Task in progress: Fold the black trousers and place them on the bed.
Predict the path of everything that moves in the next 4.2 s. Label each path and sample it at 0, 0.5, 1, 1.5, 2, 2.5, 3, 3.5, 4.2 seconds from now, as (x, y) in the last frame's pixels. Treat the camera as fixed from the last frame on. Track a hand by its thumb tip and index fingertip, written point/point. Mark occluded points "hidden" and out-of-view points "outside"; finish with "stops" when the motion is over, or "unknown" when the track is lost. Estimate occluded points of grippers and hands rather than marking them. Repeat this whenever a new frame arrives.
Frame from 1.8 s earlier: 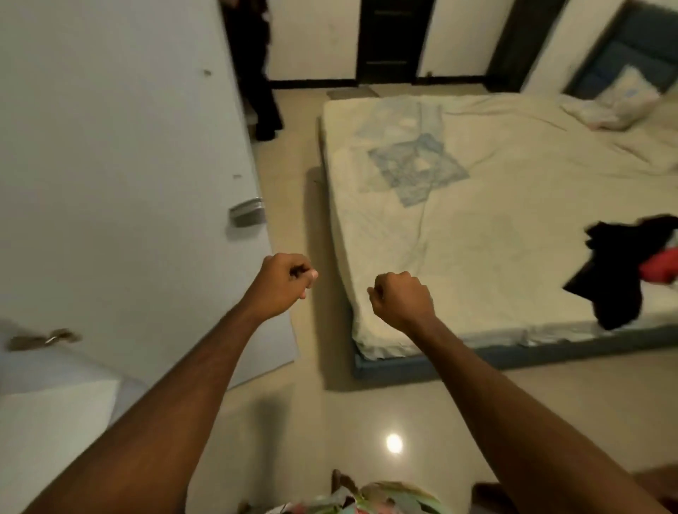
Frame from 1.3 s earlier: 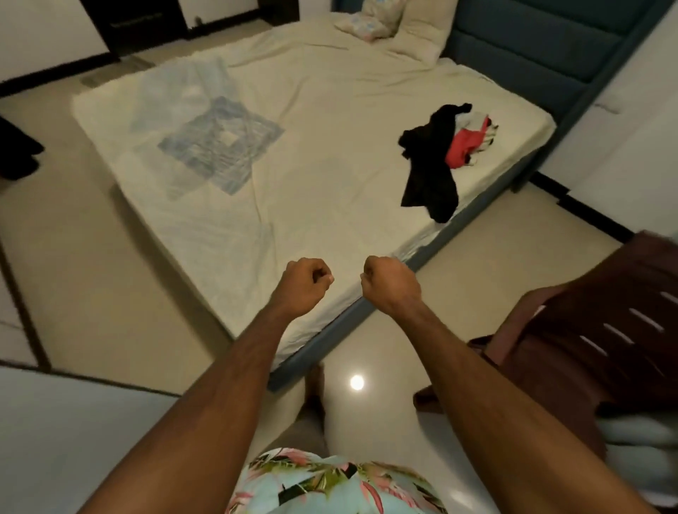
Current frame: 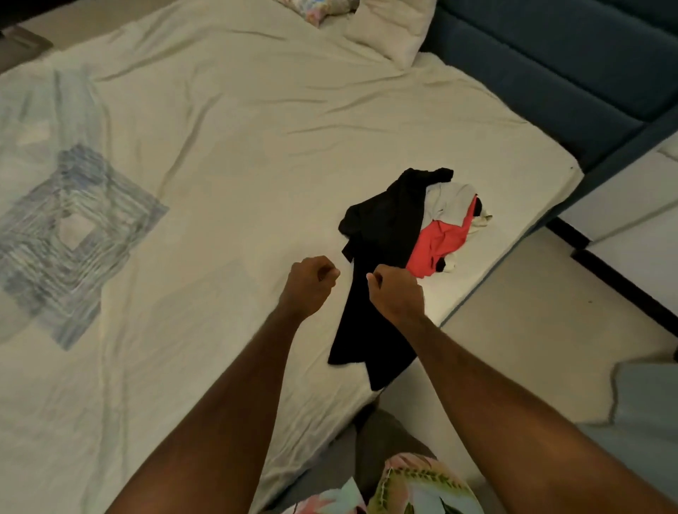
black trousers: (379, 246) (379, 264) (366, 255) (320, 322) (317, 360) (276, 399) (253, 374) (248, 372) (235, 338)
left hand: (335, 272)/(334, 280) (341, 262)/(344, 268) (331, 238)/(338, 253) (244, 383)/(241, 366) (196, 439)/(215, 444) (217, 449)/(224, 421) (141, 387)/(144, 398) (79, 353)/(90, 362) outside
right hand: (370, 272)/(378, 286) (384, 234)/(416, 228) (345, 273)/(347, 276) (304, 370)/(306, 373) (229, 413)/(221, 397) (265, 419)/(239, 392) (204, 390)/(166, 334) (172, 384)/(118, 299) (286, 265)/(313, 254)

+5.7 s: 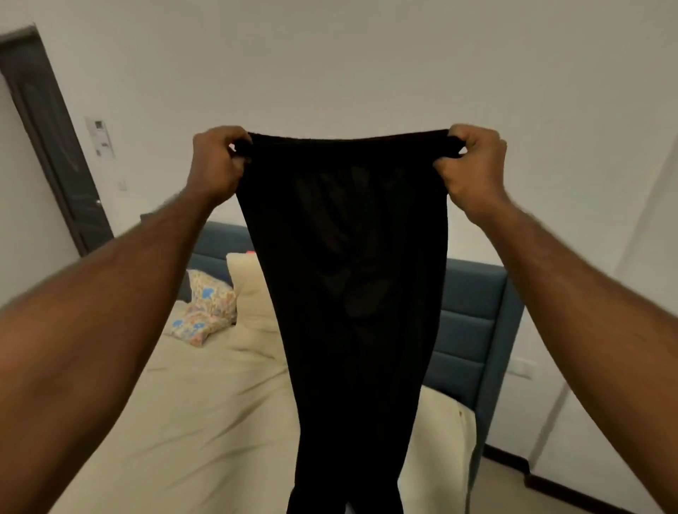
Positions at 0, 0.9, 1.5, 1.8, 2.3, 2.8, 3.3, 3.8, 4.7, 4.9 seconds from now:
black trousers: (352, 307) outside outside outside outside outside outside outside outside outside
left hand: (237, 164)/(250, 154) outside unknown
right hand: (446, 169)/(447, 166) outside unknown

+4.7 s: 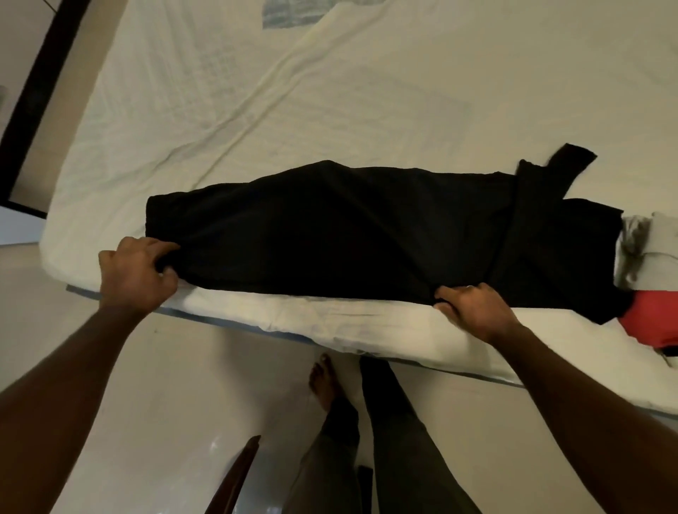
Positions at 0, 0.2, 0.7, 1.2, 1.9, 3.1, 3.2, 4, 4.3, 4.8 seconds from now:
black trousers: (381, 235) (389, 236) (396, 236) (426, 241) (442, 246) (416, 242) (416, 242) (347, 231) (352, 235) (391, 228)
left hand: (167, 273)/(170, 251) (247, 263)/(247, 252) (445, 269)/(446, 266) (525, 260)/(508, 240) (525, 293)/(521, 293) (302, 286)/(305, 288) (249, 297)/(250, 296) (167, 257)/(153, 259) (157, 275)/(159, 265) (219, 260)/(219, 258)
right hand: (436, 301)/(436, 294) (441, 297)/(442, 290) (498, 230)/(518, 222) (538, 190)/(539, 191) (615, 286)/(603, 288) (352, 296)/(356, 298) (311, 294)/(314, 294) (165, 244)/(164, 240) (163, 275)/(169, 264) (195, 226)/(227, 211)

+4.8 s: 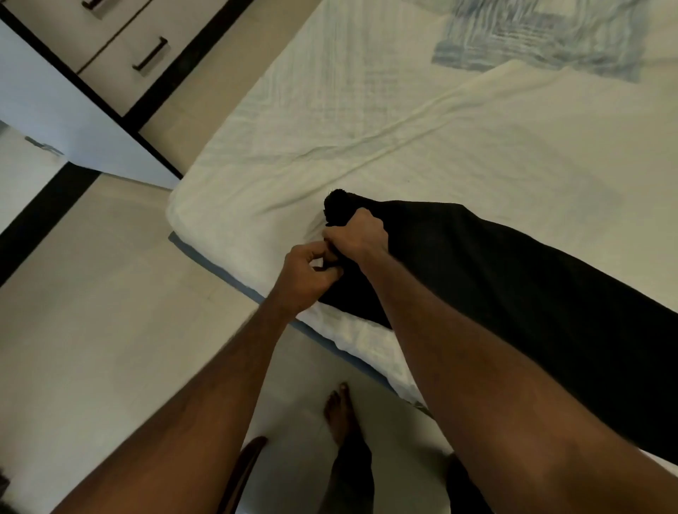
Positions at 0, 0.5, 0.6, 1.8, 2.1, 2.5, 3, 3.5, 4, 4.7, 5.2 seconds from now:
black trousers: (498, 291) (572, 341) (573, 338) (620, 359) (642, 365) (645, 364) (621, 339) (613, 331) (624, 342) (646, 352) (656, 355)
left hand: (337, 267)/(337, 266) (467, 311)/(466, 273) (508, 333)/(509, 280) (579, 301)/(539, 285) (538, 343)/(510, 347) (517, 367)/(506, 371) (489, 341)/(485, 346) (498, 336)/(496, 311) (677, 420)/(677, 385) (625, 332)/(577, 308) (607, 318)/(571, 294)
right hand: (322, 227)/(351, 222) (534, 289)/(549, 280) (591, 310)/(608, 300) outside (605, 314)/(600, 310) (517, 282)/(552, 256) (509, 256)/(493, 253) (515, 255)/(526, 226) outside outside (664, 352)/(665, 334)

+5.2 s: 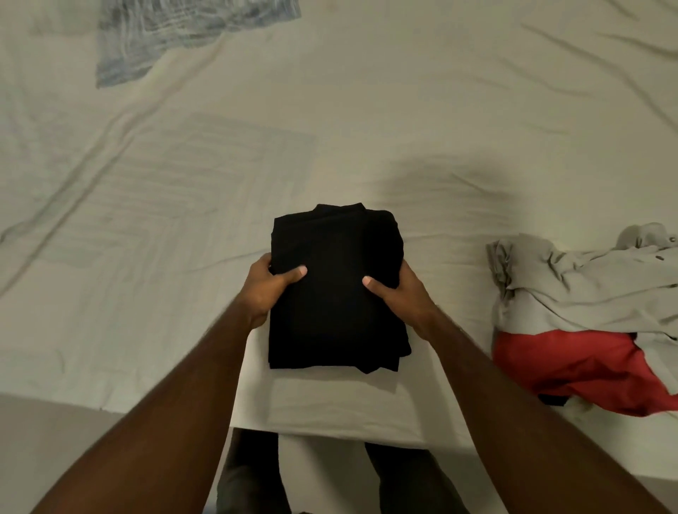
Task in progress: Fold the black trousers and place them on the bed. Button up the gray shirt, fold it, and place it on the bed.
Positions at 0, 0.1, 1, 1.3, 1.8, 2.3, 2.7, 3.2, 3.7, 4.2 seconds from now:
black trousers: (337, 288) (339, 289) (138, 98) (159, 108) (147, 98) stops
gray buttoned shirt: (585, 288) (585, 288) (585, 288) (585, 288) (585, 288) (585, 288) (585, 288) (595, 283) (477, 271) (425, 304)
left hand: (305, 269)/(289, 256) (299, 274)/(287, 256) (15, 43)/(11, 24) (85, 135)/(76, 107) (189, 160)/(187, 152) (406, 217)/(397, 223) (545, 281)/(539, 282) (564, 282)/(556, 288) (458, 316)/(466, 293) (353, 379)/(355, 375)
right hand: (363, 276)/(384, 251) (363, 280)/(382, 249) (93, 54)/(110, 29) (140, 117)/(169, 104) (223, 169)/(218, 168) (458, 258)/(454, 255) (652, 327)/(657, 344) (644, 324)/(642, 331) (401, 339)/(403, 357) (373, 359)/(391, 361)

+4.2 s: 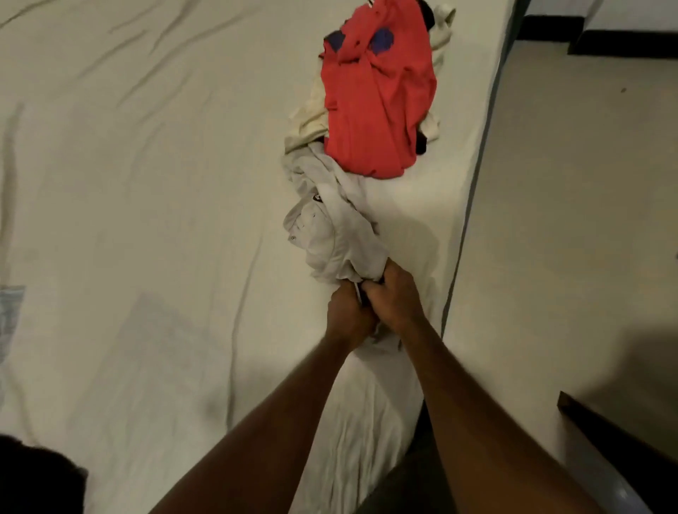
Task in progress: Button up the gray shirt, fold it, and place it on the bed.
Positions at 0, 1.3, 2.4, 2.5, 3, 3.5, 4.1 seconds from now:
gray buttoned shirt: (337, 228) (381, 236) (340, 339) (357, 340) (353, 360) (345, 365) (346, 375)
left hand: (376, 301)/(372, 299) (308, 323)/(311, 311) outside (172, 391)/(178, 361) (297, 379)/(293, 370) (306, 353)/(295, 334) (309, 352)/(308, 352)
right hand: (362, 278)/(369, 263) (317, 375)/(319, 344) outside (283, 422)/(300, 407) (328, 386)/(317, 390) (333, 366)/(322, 343) (328, 373)/(328, 370)

